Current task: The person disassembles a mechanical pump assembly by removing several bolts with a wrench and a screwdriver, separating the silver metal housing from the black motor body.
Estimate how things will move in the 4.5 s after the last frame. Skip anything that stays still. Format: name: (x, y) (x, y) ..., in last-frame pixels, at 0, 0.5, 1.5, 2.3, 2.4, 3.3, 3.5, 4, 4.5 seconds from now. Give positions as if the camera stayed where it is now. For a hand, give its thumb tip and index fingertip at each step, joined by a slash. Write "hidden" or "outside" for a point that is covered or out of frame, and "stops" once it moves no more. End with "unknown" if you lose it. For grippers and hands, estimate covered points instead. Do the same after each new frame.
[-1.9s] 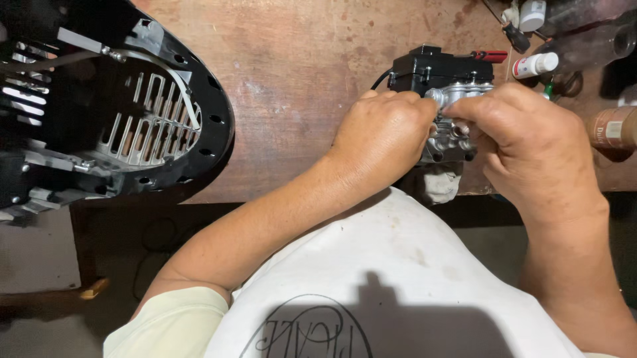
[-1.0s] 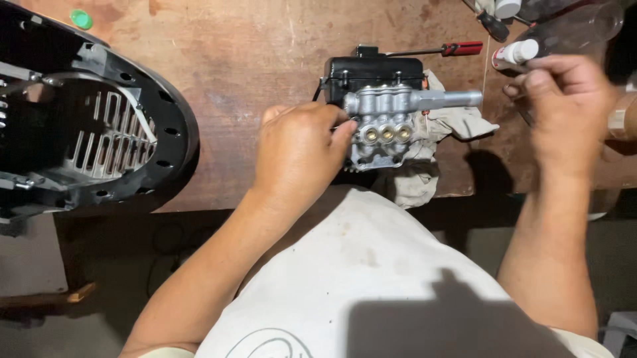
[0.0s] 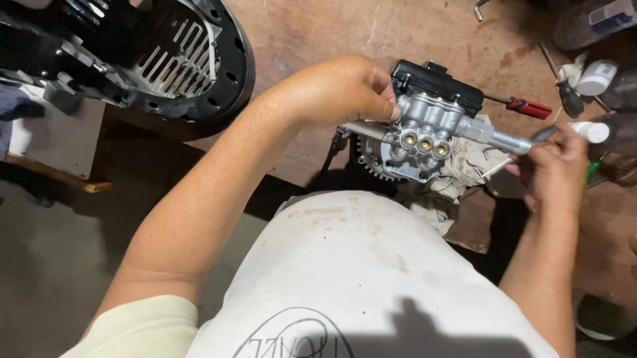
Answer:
silver pump head with pipes: (428, 131) (428, 131) (428, 131) (428, 131) (428, 131) (428, 131) (418, 136) (439, 128) (313, 114)
orange and black screwdriver: (527, 147) (463, 86) (433, 65) (571, 212) (576, 217) (475, 146) (474, 163) stops
dark steel bolt: hidden hidden (397, 117) (349, 41) (347, 40) (353, 2) stops
left hand: (397, 115)/(382, 121) (394, 118)/(380, 119) (382, 116)/(401, 118) (344, 49)/(349, 26) (348, 48)/(355, 22) (334, 21)/(338, 10) (369, 152)/(358, 120) (383, 144)/(366, 119) (278, 144)/(281, 164)
right hand: (532, 151)/(553, 125) (486, 124)/(581, 84) (449, 98)/(528, 75) unknown

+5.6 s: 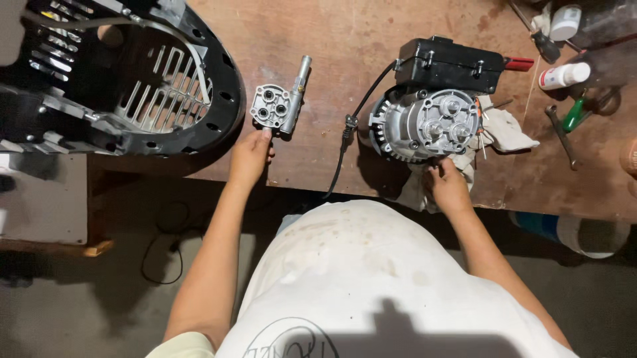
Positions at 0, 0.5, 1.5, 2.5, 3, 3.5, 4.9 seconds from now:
orange and black screwdriver: (480, 119) (480, 119) (480, 119) (480, 119) (507, 111) (546, 177) (459, 179)
dirty white rag: (468, 157) (423, 187) (466, 161) (491, 130) stops
left hand: (270, 132)/(272, 136) (280, 144)/(280, 149) (280, 147)/(278, 145) (440, 162)/(431, 138) (452, 192)/(439, 171) (468, 201)/(440, 208) (419, 146)/(423, 117)
right hand: (431, 168)/(433, 165) (429, 166)/(438, 164) (436, 160)/(440, 165) (497, 124)/(495, 117) (495, 110)/(500, 94) (543, 172)/(557, 145) (458, 180)/(451, 170)

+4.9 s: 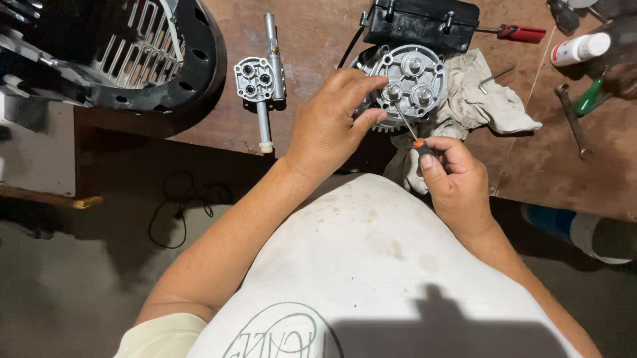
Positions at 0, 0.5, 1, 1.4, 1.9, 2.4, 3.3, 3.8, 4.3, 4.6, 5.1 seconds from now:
orange and black screwdriver: (423, 151) (415, 147) (421, 151) (422, 150) (426, 151) (425, 149) (438, 148) (436, 140) (424, 154) (420, 151) (419, 163)
left hand: (382, 112)/(385, 78) (388, 111)/(384, 79) (385, 95)/(376, 87) (386, 92)/(377, 79) (393, 108)/(375, 85) (398, 92)/(382, 79) (377, 113)/(379, 84) (379, 113)/(383, 84) (376, 116)/(381, 86) (374, 107)/(376, 84) (374, 91)/(368, 92)
right hand: (428, 155)/(424, 143) (416, 155)/(412, 142) (424, 159)/(419, 147) (425, 161)/(423, 145) (427, 156)/(425, 143) (431, 159)/(423, 143) (440, 161)/(443, 143) (446, 155)/(449, 137) (421, 168)/(427, 148) (415, 162)/(418, 148) (426, 150)/(401, 154)

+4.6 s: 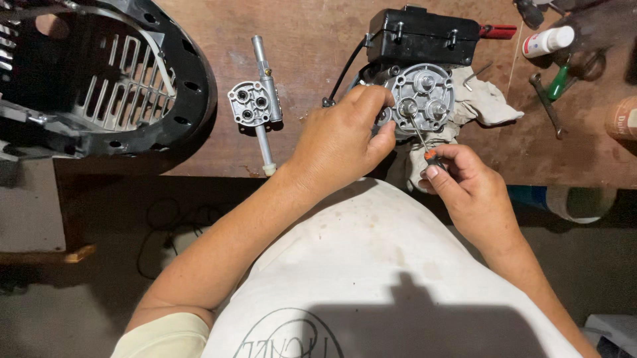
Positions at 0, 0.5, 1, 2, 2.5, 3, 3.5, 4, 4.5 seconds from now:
orange and black screwdriver: (434, 159) (437, 171) (432, 168) (434, 159) (439, 156) (442, 149) (449, 145) (450, 145) (459, 146)
left hand: (392, 125)/(390, 102) (392, 110)/(384, 111) (402, 119)/(402, 93) (381, 107)/(400, 91) (383, 122)/(399, 101) (386, 117)/(402, 107) (387, 132)/(400, 124) (390, 114)/(387, 119) (400, 119)/(389, 84)
right hand: (431, 169)/(430, 155) (443, 159)/(416, 164) (439, 159)/(413, 157) (437, 158)/(420, 155) (445, 155)/(426, 153) (448, 151)/(431, 148) (458, 149)/(439, 146) (459, 151)/(441, 147) (468, 152)/(450, 148)

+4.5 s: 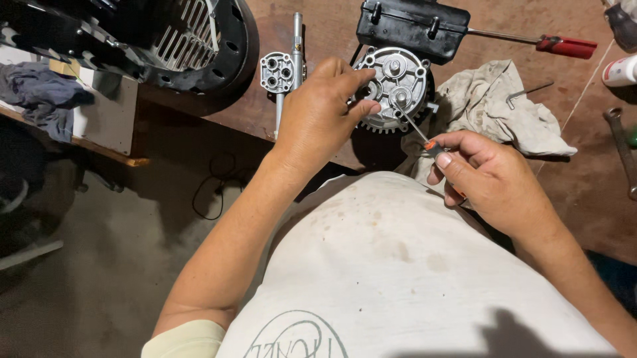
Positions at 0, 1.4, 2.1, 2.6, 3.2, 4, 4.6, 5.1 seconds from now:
orange and black screwdriver: (435, 150) (446, 140) (415, 147) (378, 154) (378, 157) (376, 156) (377, 145) (373, 155)
small plunger seal ring: hidden (373, 92) (367, 86) (363, 82) stops
small plunger seal ring: (394, 68) (394, 68) (394, 68) (394, 68) (394, 68) (394, 68) (391, 51) (387, 37)
left hand: (377, 107)/(372, 69) (374, 102)/(351, 103) (376, 97)/(360, 96) (368, 98)/(370, 82) (365, 101)/(370, 83) (363, 102)/(371, 82) (388, 90)/(391, 63) (384, 39)/(381, 53)
right hand: (440, 158)/(427, 150) (450, 146)/(439, 138) (417, 157)/(409, 145) (382, 147)/(376, 136) (385, 147)/(376, 138) (382, 148)/(376, 139) (378, 141)/(371, 141) (378, 146)/(368, 144)

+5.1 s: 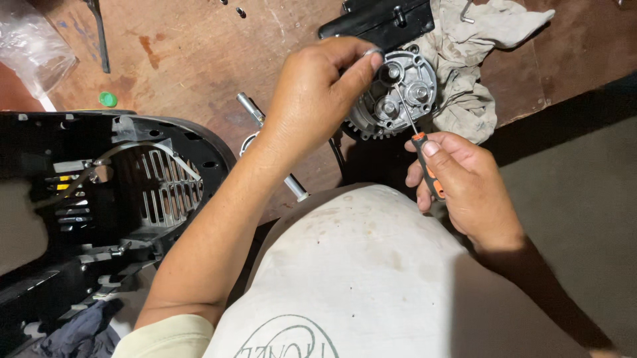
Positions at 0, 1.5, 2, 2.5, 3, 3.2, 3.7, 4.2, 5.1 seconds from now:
orange and black screwdriver: (425, 154) (440, 141) (441, 144) (446, 143) (449, 143) (449, 143) (453, 147) (450, 159) (423, 174)
small plunger seal ring: (373, 53) hidden hidden hidden hidden hidden hidden (400, 71) (393, 71)
left hand: (376, 57)/(375, 70) (392, 73)/(394, 64) (397, 69)/(384, 68) (364, 75)/(371, 53) (378, 86)/(392, 77) (392, 81)/(401, 76) (379, 103)/(407, 76) (368, 112)/(402, 77) (383, 118)/(395, 91)
right hand: (426, 144)/(408, 149) (440, 133)/(424, 124) (441, 137)/(422, 128) (446, 137)/(428, 127) (451, 135)/(434, 126) (450, 135)/(432, 124) (455, 141)/(438, 130) (453, 152)/(436, 139) (428, 159)/(404, 159)

